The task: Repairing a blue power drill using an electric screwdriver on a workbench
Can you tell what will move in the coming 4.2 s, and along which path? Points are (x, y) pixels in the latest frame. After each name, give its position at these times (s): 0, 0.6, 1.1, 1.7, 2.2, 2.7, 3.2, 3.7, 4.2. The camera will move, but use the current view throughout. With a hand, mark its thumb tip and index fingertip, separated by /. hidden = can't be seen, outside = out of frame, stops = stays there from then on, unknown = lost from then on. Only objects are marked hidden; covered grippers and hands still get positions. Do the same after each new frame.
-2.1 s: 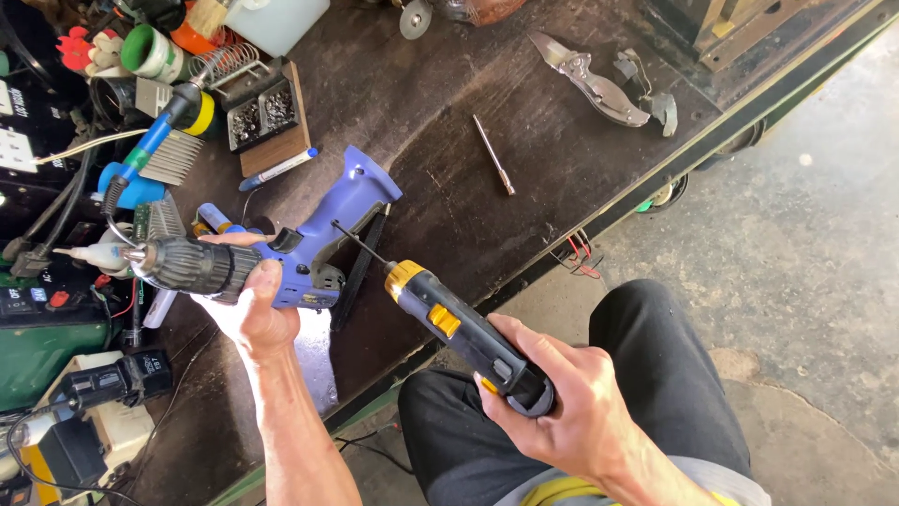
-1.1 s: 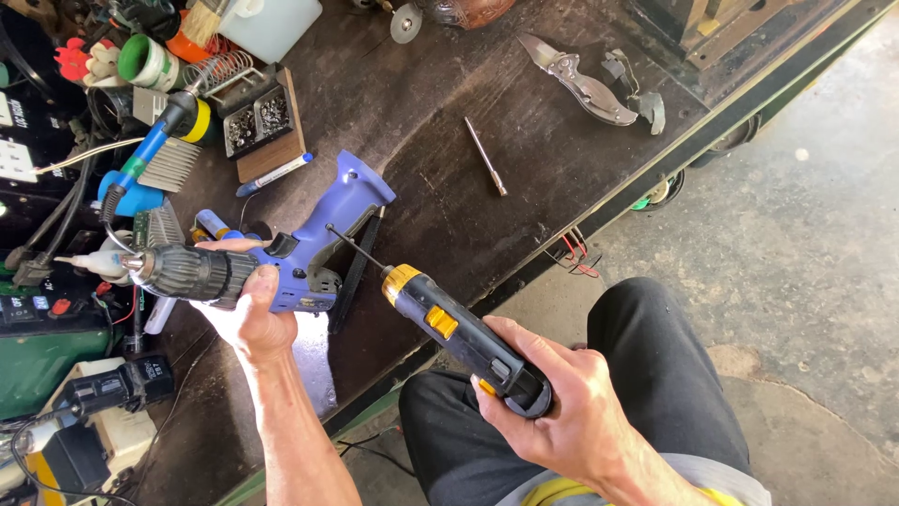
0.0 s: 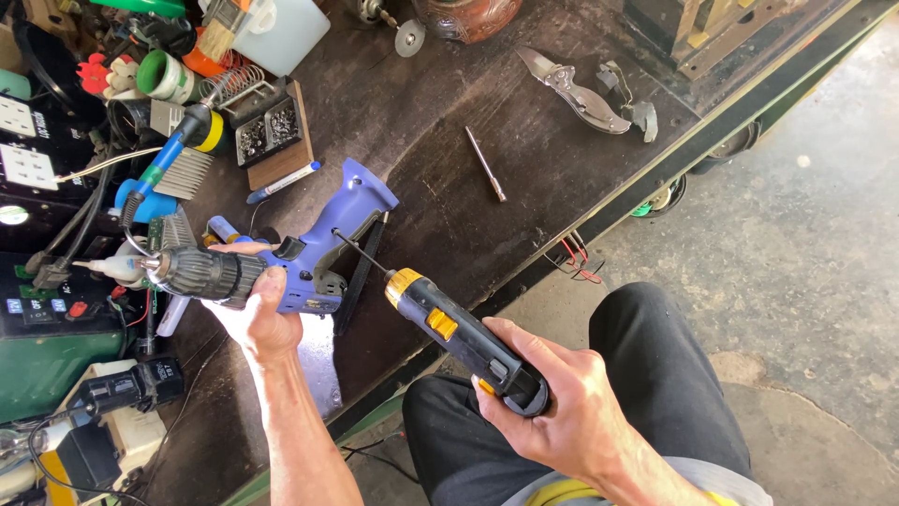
blue power drill: (292, 264) (292, 264) (292, 265) (286, 276) (288, 281) stops
black and yellow electric screwdriver: (466, 342) (469, 344) (473, 345) (514, 310) (497, 310) (499, 309) (494, 311) (495, 304) (497, 303)
left hand: (275, 276)/(225, 249) (275, 276)/(237, 251) (275, 275)/(255, 254) (269, 277)/(228, 244) (252, 262)/(247, 268) stops
right hand: (481, 388)/(486, 324) (482, 388)/(487, 328) (488, 389)/(492, 330) (519, 364)/(533, 305) (506, 358)/(520, 300) (508, 354)/(522, 302) (499, 359)/(510, 303) (498, 350)/(509, 301) (503, 347)/(512, 299)

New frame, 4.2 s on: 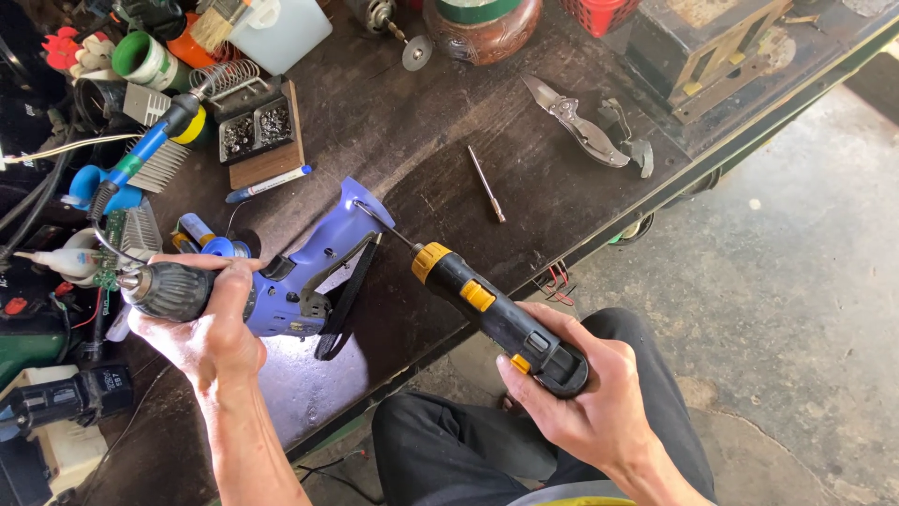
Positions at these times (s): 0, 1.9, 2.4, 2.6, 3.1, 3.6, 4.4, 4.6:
blue power drill: (281, 285) (278, 284) (281, 280) (271, 283) (283, 271) (251, 292) (317, 220) (322, 229)
black and yellow electric screwdriver: (499, 318) (503, 318) (527, 301) (531, 294) (533, 299) (523, 343) (495, 375) (489, 378)
left hand: (238, 268)/(228, 266) (238, 266)/(224, 263) (236, 263)/(222, 268) (233, 262)/(217, 285) (266, 262)/(252, 269) (208, 247)/(206, 258) (389, 125)/(301, 139) (383, 137)/(322, 157)
right hand: (504, 363)/(514, 315) (511, 364)/(520, 315) (527, 353)/(537, 313) (535, 340)/(546, 302) (565, 376)/(568, 309) (528, 391)/(540, 333) (503, 418)/(505, 371) (498, 424)/(498, 378)

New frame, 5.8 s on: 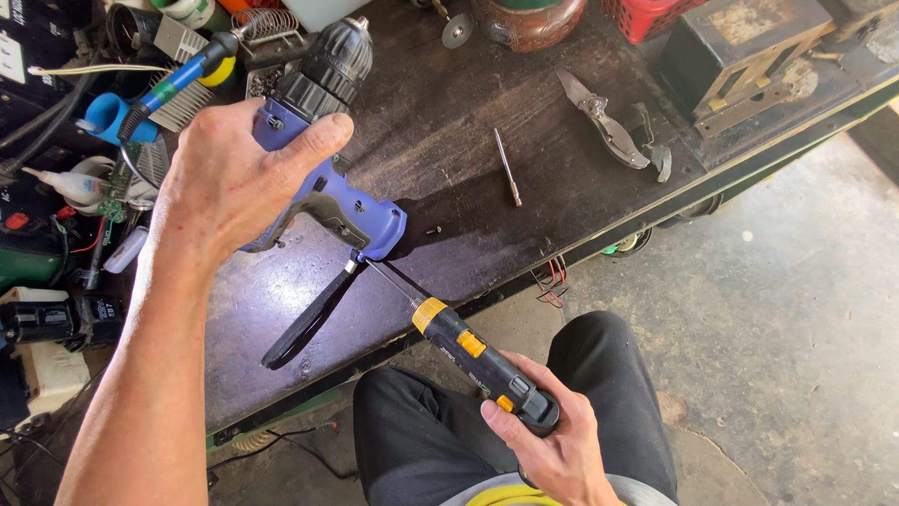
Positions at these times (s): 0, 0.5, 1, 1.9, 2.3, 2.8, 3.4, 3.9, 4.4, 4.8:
blue power drill: (309, 169) (304, 170) (303, 171) (300, 176) (301, 178) (289, 176) (303, 181) stops
black and yellow electric screwdriver: (485, 364) (465, 367) (485, 371) (488, 366) (483, 371) (479, 364) (476, 368) stops
left hand: (342, 122)/(301, 174) (333, 117)/(283, 171) (330, 114)/(290, 162) (328, 114)/(272, 171) (326, 120)/(264, 171) (309, 117)/(295, 109) (324, 122)/(300, 131) (326, 122)/(305, 102) (328, 119)/(305, 100) (331, 118)/(304, 127)
right hand: (487, 409)/(493, 365) (473, 411)/(486, 359) (487, 413)/(505, 359) (495, 404)/(512, 352) (498, 410)/(509, 354) (496, 414)/(505, 342) (490, 418)/(494, 349) (491, 417)/(498, 350) stops

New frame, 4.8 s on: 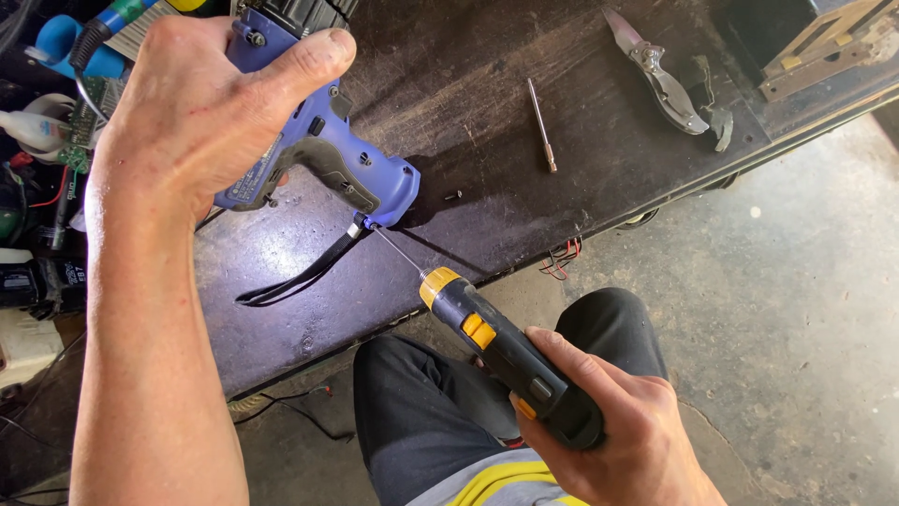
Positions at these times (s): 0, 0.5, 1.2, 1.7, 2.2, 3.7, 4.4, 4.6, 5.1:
blue power drill: (305, 124) (308, 122) (312, 116) (304, 114) (315, 147) (283, 144) (262, 147) stops
black and yellow electric screwdriver: (507, 356) (508, 356) (514, 355) (550, 346) (562, 174) (527, 76) stops
left hand: (340, 44)/(304, 56) (342, 40)/(278, 105) (350, 44)/(300, 109) (337, 35)/(309, 83) (365, 123)/(288, 153) (323, 113)/(264, 158) (290, 107)/(244, 152) (286, 113)/(242, 153) (291, 116)/(244, 150)
right hand: (521, 409)/(535, 335) (521, 409)/(537, 337) (524, 405)/(538, 335) (560, 399)/(568, 330) (587, 167)/(580, 184) (424, 180)/(424, 186) (372, 256)/(361, 260) (381, 252)/(373, 254) (333, 229)/(334, 219)

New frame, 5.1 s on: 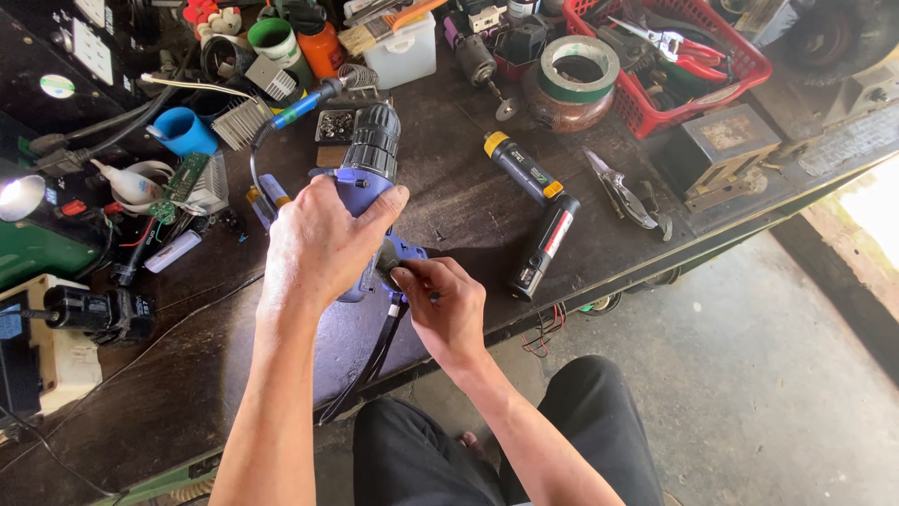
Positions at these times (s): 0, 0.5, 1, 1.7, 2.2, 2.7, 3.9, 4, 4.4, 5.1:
blue power drill: (365, 208) (368, 208) (356, 230) (358, 236) (353, 234) (356, 231) (360, 240) stops
left hand: (402, 188)/(348, 210) (401, 187)/(347, 208) (391, 227)/(334, 236) (402, 229)/(340, 235) (399, 227)/(338, 242) (396, 220)/(340, 240) (377, 209)/(362, 242) (375, 207)/(365, 235) (356, 181)/(368, 236) (328, 191)/(364, 250)
right hand: (401, 272)/(402, 265) (415, 271)/(413, 261) (442, 236)/(439, 235) (389, 283)/(386, 267) (386, 281)/(388, 269) (413, 245)/(412, 239) (342, 338)/(342, 323) (346, 330)/(339, 322) (406, 284)/(399, 288) (381, 222)/(374, 195)

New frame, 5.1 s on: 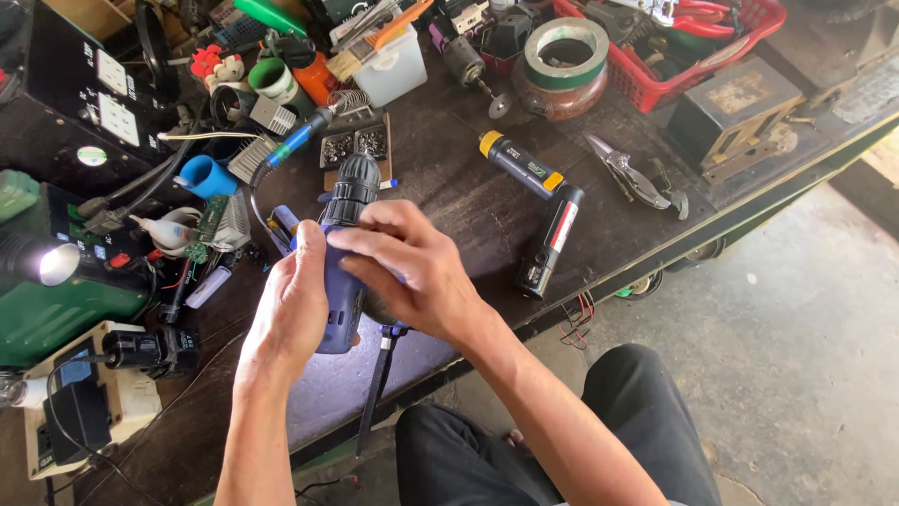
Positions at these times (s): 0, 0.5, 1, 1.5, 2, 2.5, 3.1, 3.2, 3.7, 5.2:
blue power drill: (343, 267) (346, 261) (351, 266) (351, 264) (351, 266) (351, 264) (358, 258) (354, 259) (350, 256) (346, 251)
black and yellow electric screwdriver: (539, 176) (539, 176) (539, 176) (539, 176) (539, 176) (539, 176) (540, 176) (539, 171) (570, 254) (543, 356)
left hand: (307, 224)/(354, 273) (307, 214)/(351, 269) (366, 235)/(357, 275) (350, 237)/(354, 264) (347, 234)/(360, 260) (345, 229)/(353, 264) (370, 280)/(344, 203) (375, 277)/(334, 208) (378, 263)/(336, 218) (380, 261)/(326, 227)
right hand: (356, 248)/(343, 225) (368, 232)/(363, 232) (392, 262)/(400, 233) (378, 259)/(405, 240) (381, 263)/(415, 245) (411, 261)/(414, 276) (550, 230)/(599, 173) (542, 223)/(591, 199) (584, 309)/(616, 278) (566, 401)/(565, 348)

